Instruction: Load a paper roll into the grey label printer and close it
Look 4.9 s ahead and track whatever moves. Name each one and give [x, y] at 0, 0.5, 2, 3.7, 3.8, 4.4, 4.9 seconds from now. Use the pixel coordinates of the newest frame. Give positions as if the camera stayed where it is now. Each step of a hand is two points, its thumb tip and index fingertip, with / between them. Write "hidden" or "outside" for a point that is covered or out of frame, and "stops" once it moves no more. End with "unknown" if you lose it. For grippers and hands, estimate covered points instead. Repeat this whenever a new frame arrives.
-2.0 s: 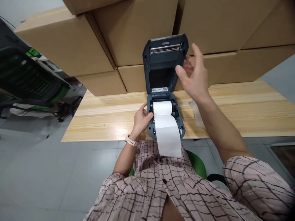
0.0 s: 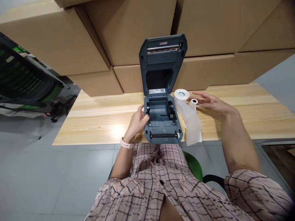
grey label printer: [161, 93] [161, 93] [161, 93] [161, 93] [161, 96] [162, 116] [163, 117]
small white paper roll: [193, 106] [240, 108] [159, 119] stops
left hand: [148, 116]/[147, 105] [148, 115]/[147, 105] [150, 114]/[146, 105] [170, 152]/[173, 137] [166, 152]/[170, 138] [154, 126]/[139, 110] [150, 136]/[142, 121]
right hand: [196, 104]/[190, 93] [236, 100]/[205, 94] [165, 140]/[156, 134] [197, 52]/[186, 40] unknown

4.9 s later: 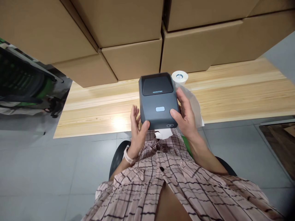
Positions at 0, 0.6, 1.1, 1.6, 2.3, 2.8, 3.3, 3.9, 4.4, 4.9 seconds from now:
grey label printer: [159, 103] [157, 103] [158, 103] [159, 96] [156, 77] stops
large white label roll: [180, 80] [180, 80] [180, 80] [180, 80] [180, 80] [180, 80] [180, 80] [180, 80] [179, 83] [174, 76]
small white paper roll: [156, 104] [156, 104] [156, 104] [156, 104] [156, 104] [157, 103] [268, 99] [190, 93] stops
left hand: [146, 123]/[137, 109] [171, 131]/[171, 145] [134, 125]/[139, 128] [139, 108]/[135, 98] [150, 101]/[142, 87] [145, 102]/[140, 85] [143, 102]/[143, 89] [144, 101]/[143, 89] [146, 101]/[138, 84] [146, 102]/[139, 84]
right hand: [171, 110]/[176, 90] [170, 112]/[160, 107] [167, 123]/[163, 107] [184, 113]/[179, 88] [154, 79]/[154, 85] [153, 107]/[150, 105] [261, 91]/[258, 84] [189, 96]/[188, 86] [180, 89]/[174, 76] [169, 86]/[166, 71]

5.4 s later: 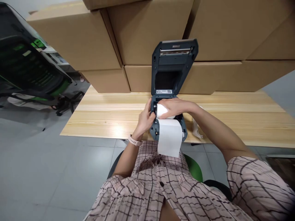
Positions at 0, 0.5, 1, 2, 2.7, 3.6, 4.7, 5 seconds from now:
grey label printer: [168, 93] [168, 93] [168, 93] [168, 93] [169, 94] [168, 115] [165, 118] [165, 118]
left hand: [154, 114]/[152, 97] [154, 113]/[154, 100] [154, 113]/[155, 102] [161, 121]/[152, 107] [163, 128]/[147, 110] [161, 125]/[152, 111] [144, 131]/[145, 130] [149, 130]/[147, 120]
right hand: [159, 118]/[159, 109] [164, 135]/[158, 124] [160, 141]/[158, 127] [163, 143]/[158, 132] [205, 41]/[187, 43] [183, 127]/[190, 110] [176, 128]/[168, 124] [170, 127]/[167, 125]

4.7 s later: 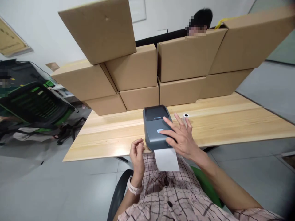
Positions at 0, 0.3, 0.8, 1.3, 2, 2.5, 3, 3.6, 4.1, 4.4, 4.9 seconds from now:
grey label printer: [158, 128] [158, 128] [160, 125] [160, 124] [156, 106] stops
large white label roll: [157, 119] [157, 119] [157, 119] [157, 119] [157, 119] [157, 119] [158, 119] [176, 103] [172, 107] stops
small white paper roll: [185, 118] [185, 118] [185, 118] [185, 118] [185, 118] [185, 118] [185, 118] [185, 118] [185, 118] [184, 116] [159, 122]
left hand: [141, 141]/[142, 140] [145, 138]/[142, 131] [152, 143]/[143, 128] [157, 146]/[144, 128] [151, 123]/[145, 112] [147, 125]/[148, 118] stops
right hand: [166, 133]/[160, 130] [161, 133]/[160, 132] [177, 132]/[173, 118] [182, 133]/[175, 119] [163, 73]/[161, 71] [159, 111]/[160, 108] [161, 125]/[147, 114] [176, 106]/[171, 97] [179, 108]/[175, 98] [185, 119]/[181, 116] [162, 126]/[153, 123]

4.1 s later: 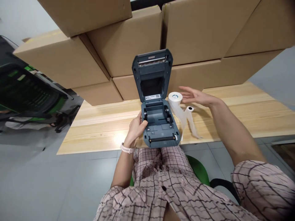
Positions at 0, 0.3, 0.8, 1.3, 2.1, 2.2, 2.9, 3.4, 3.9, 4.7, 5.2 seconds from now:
grey label printer: [156, 99] [156, 99] [156, 99] [156, 99] [156, 99] [156, 99] [156, 99] [156, 99] [161, 116] [160, 121] [160, 121]
small white paper roll: [189, 112] [187, 113] [158, 125] [155, 124] [158, 122] stops
left hand: [145, 122]/[147, 112] [145, 123]/[147, 112] [145, 122]/[148, 113] [146, 121]/[146, 112] [148, 119]/[146, 112] [148, 119]/[145, 112] [151, 122]/[137, 109] [159, 138]/[140, 120] [161, 146]/[132, 123] [153, 130]/[145, 117] [154, 152]/[160, 165]
right hand: [182, 103]/[177, 89] [188, 115]/[184, 110] [162, 125]/[151, 121] [158, 128]/[149, 124] [160, 144]/[151, 136] [160, 144]/[151, 136] [161, 144]/[153, 138] [187, 64]/[183, 54] [192, 101]/[170, 91] [170, 131]/[174, 111] [172, 129]/[175, 111]

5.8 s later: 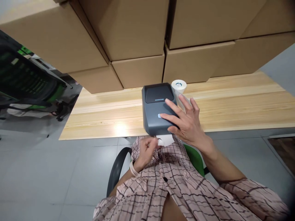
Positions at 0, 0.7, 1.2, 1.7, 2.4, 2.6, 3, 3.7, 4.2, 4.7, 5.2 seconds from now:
grey label printer: [159, 109] [160, 102] [158, 86] stops
large white label roll: [179, 88] [179, 88] [179, 88] [179, 88] [179, 88] [179, 88] [179, 88] [178, 89] [159, 99] [157, 104] [158, 102]
small white paper roll: [159, 110] [159, 110] [159, 110] [159, 109] [243, 100] [200, 101] [194, 100] [192, 102] stops
left hand: [156, 136]/[157, 148] [145, 110]/[142, 105] [150, 109]/[144, 102] [151, 107]/[145, 99] [146, 110]/[146, 97] [146, 109]/[146, 97] [146, 110]/[145, 97] [146, 109]/[143, 92] [146, 109]/[142, 93] [146, 109]/[143, 94] [146, 109]/[144, 96]
right hand: [165, 128]/[158, 116] [180, 105]/[179, 63] [166, 15]/[164, 13] [155, 105]/[159, 108] [243, 99]/[225, 85] [199, 103]/[197, 92] [192, 103]/[192, 93] [177, 95]/[173, 86] [162, 109]/[155, 96] [152, 112]/[150, 102] [159, 133]/[153, 121]

